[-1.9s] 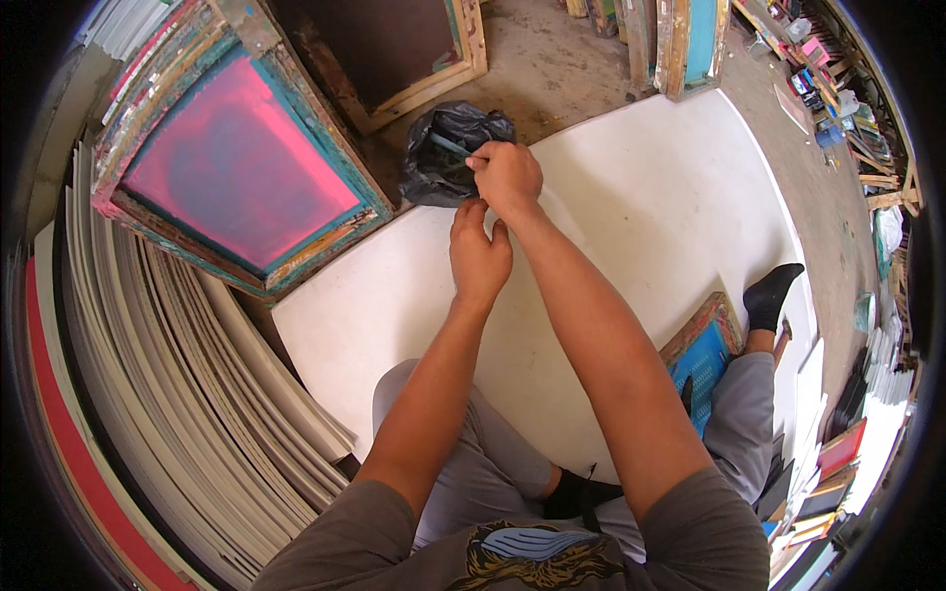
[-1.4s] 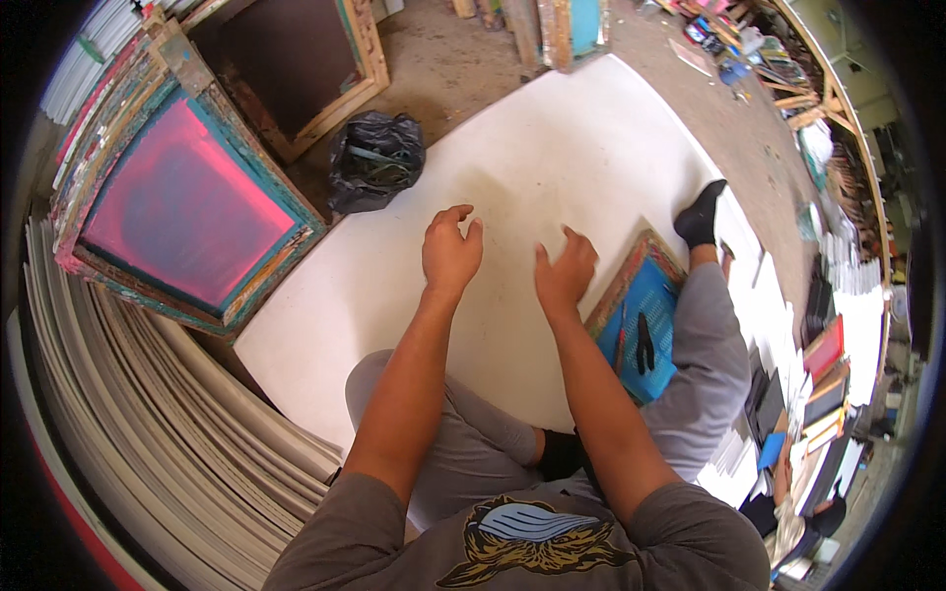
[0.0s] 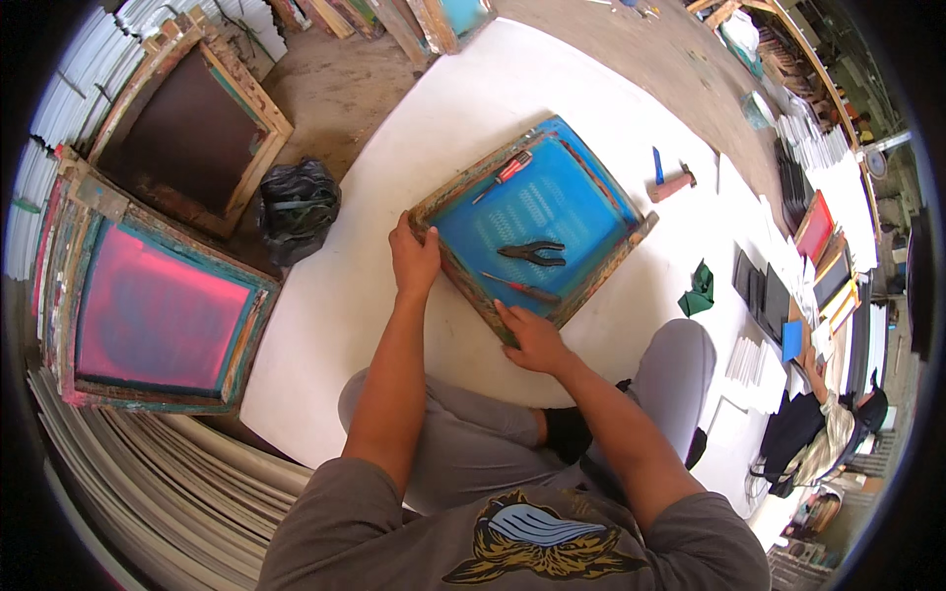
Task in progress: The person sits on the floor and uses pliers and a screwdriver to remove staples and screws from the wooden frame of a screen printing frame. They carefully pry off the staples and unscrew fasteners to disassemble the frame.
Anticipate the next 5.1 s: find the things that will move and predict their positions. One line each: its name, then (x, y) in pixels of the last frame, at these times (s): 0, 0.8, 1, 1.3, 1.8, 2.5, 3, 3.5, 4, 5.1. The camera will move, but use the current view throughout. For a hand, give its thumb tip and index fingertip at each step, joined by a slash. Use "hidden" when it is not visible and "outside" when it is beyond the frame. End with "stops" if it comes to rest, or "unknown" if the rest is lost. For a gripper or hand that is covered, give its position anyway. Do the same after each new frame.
wooden screen frame with blue mesh: (532, 225) (554, 241) (553, 239) (549, 231) (545, 226) (544, 231) (544, 232) (542, 217) (542, 217) (547, 233)
left hand: (431, 229)/(404, 214) (438, 251)/(439, 243) (440, 251)/(440, 247) (440, 253)/(440, 249) (439, 256)/(440, 252) (444, 251)/(441, 249) (445, 253)/(444, 250) (385, 218)/(388, 220) (345, 229)/(349, 224) (463, 268)/(446, 249)
right hand: (507, 348)/(499, 297) (538, 346)/(546, 330) (504, 310)/(512, 292) (467, 289)/(460, 256) (461, 274)/(462, 256) (460, 256)/(468, 258) (479, 256)/(485, 259) (406, 219)/(416, 219) (322, 194)/(316, 189) (526, 309)/(532, 294)

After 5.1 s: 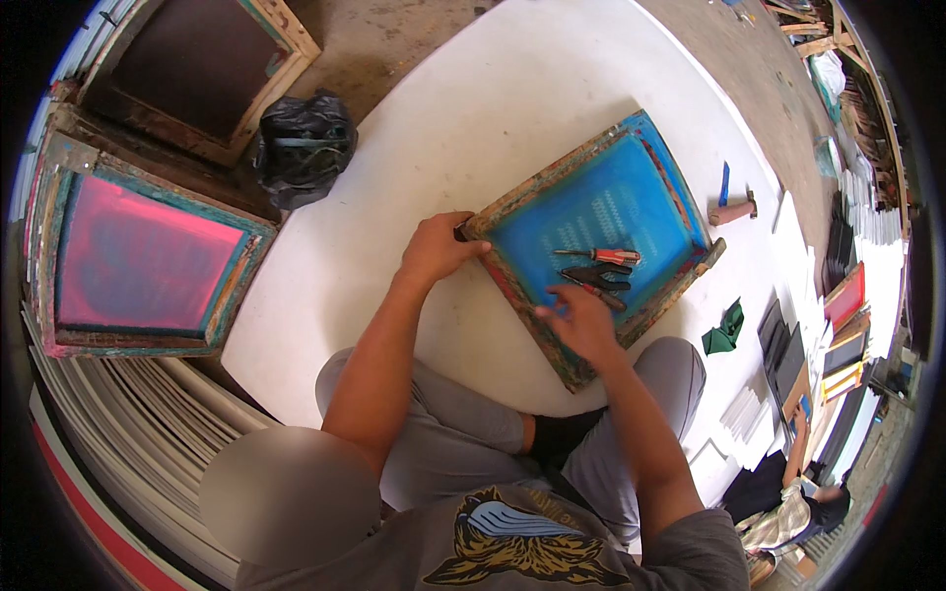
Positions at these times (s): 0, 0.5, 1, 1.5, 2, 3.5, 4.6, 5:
black pliers: (594, 276) (594, 276) (594, 276) (594, 276) (594, 276) (572, 259) (502, 256) (517, 254)
screwdriver with red and black handle: (606, 256) (608, 255) (575, 247) (530, 278) (522, 274) (490, 315) stops
left hand: (487, 247)/(473, 218) (479, 246)/(468, 222) (471, 244)/(458, 227) (474, 243)/(470, 227) (472, 242)/(465, 230) stops
right hand: (546, 308)/(556, 291) (588, 280)/(595, 262) (583, 257)/(585, 248) (534, 283)/(542, 273) (529, 289)/(534, 263) (564, 276)/(576, 267) (500, 264)/(506, 269) (524, 274)/(528, 270)

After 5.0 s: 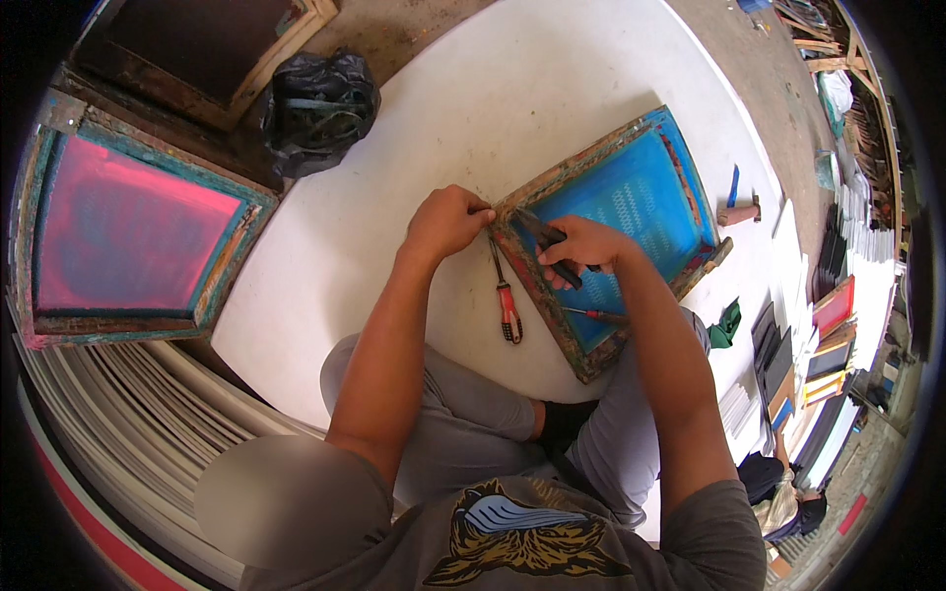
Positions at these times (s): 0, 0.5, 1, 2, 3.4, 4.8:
black pliers: (545, 239) (556, 230) (537, 226) (537, 233) (531, 223) (374, 133)
left hand: (489, 216)/(482, 210) (488, 214)/(482, 211) (489, 212)/(479, 211) (488, 203)/(482, 204) (489, 203)/(478, 207) (369, 125)/(402, 117)
right hand: (542, 260)/(544, 256) (545, 236)/(547, 245) (547, 253)/(550, 247) (534, 250)/(541, 251) (547, 252)/(546, 241) (423, 163)/(441, 171)

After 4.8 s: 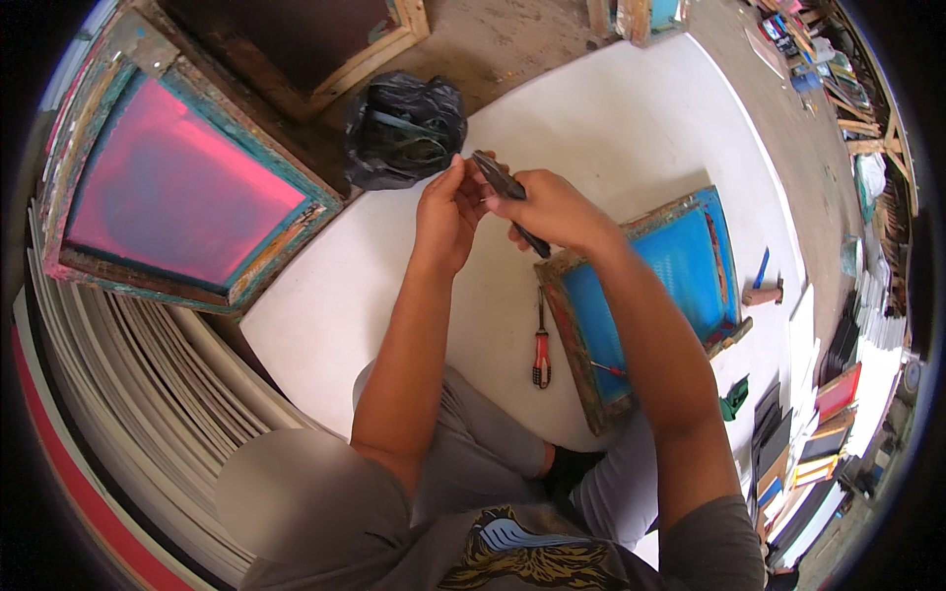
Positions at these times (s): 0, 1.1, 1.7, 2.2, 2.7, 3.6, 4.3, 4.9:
black pliers: (507, 189) (581, 300) (586, 295) (586, 291) (581, 287) (612, 289) (518, 223) (548, 309)
left hand: (456, 159)/(487, 158) (545, 255)/(540, 251) (544, 261)/(537, 258) (545, 260)/(536, 260) (545, 261)/(535, 260) (555, 267)/(548, 258) (485, 169)/(498, 187) (413, 145)/(395, 139)
right hand: (500, 207)/(513, 217) (575, 296)/(574, 313) (578, 295)/(578, 311) (579, 311)/(581, 309) (583, 302)/(588, 294) (603, 307)/(608, 309) (508, 247)/(507, 248) (542, 298)/(537, 313)

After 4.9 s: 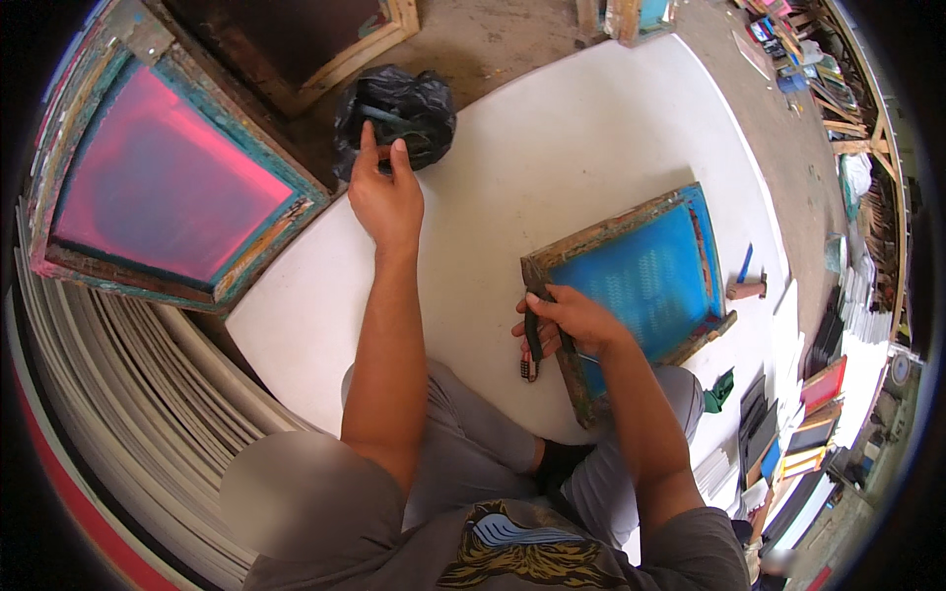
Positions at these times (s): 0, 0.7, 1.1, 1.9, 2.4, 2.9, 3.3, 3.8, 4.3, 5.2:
black pliers: (535, 303) (569, 258) (589, 252) (582, 288) (575, 292) (572, 289) (583, 288) (581, 286) stops
left hand: (402, 139)/(384, 133) (537, 265)/(533, 251) (540, 269)/(533, 250) (563, 266)/(558, 249) (557, 256)/(549, 252) (552, 257)/(543, 256) stops
right hand: (529, 292)/(524, 307) (554, 261)/(570, 262) (565, 253)/(572, 258) (580, 283)/(572, 280) (574, 290)/(565, 290) (574, 284)/(563, 288) (569, 301)/(569, 290) (569, 304)/(567, 292) (576, 281)/(562, 288) (566, 299)/(569, 302)

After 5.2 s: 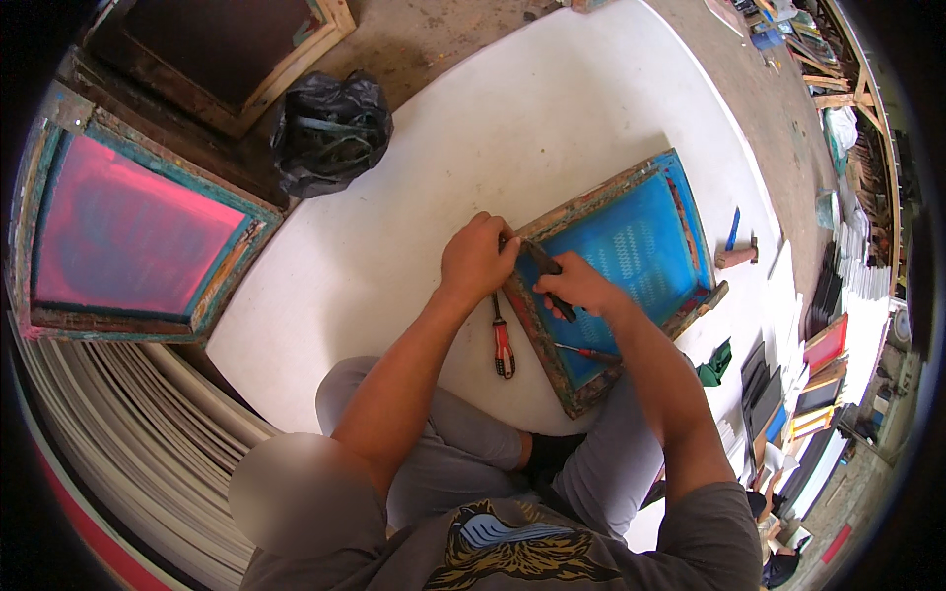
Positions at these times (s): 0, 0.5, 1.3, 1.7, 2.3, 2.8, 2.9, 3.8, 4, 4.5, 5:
black pliers: (547, 266) (539, 261) (539, 256) (544, 265) (551, 278) (539, 278) (536, 278) (486, 298) (480, 294) (493, 275) (477, 256)
left hand: (517, 241)/(504, 240) (515, 241)/(504, 241) (515, 241)/(504, 240) (516, 237)/(510, 232) (518, 240)/(515, 234) (516, 239)/(508, 234) (515, 239)/(508, 234) (507, 228)/(503, 226) (506, 229)/(501, 228) (505, 228)/(500, 227) (480, 196)/(482, 214)
right hand: (537, 286)/(542, 290) (540, 281)/(549, 277) (553, 274)/(558, 272) (540, 280)/(545, 278) (542, 272)/(541, 289) (531, 272)/(531, 286) (529, 274)/(530, 287) (489, 270)/(480, 277) (485, 272)/(478, 278) (483, 266)/(475, 276) (455, 268)/(457, 279)

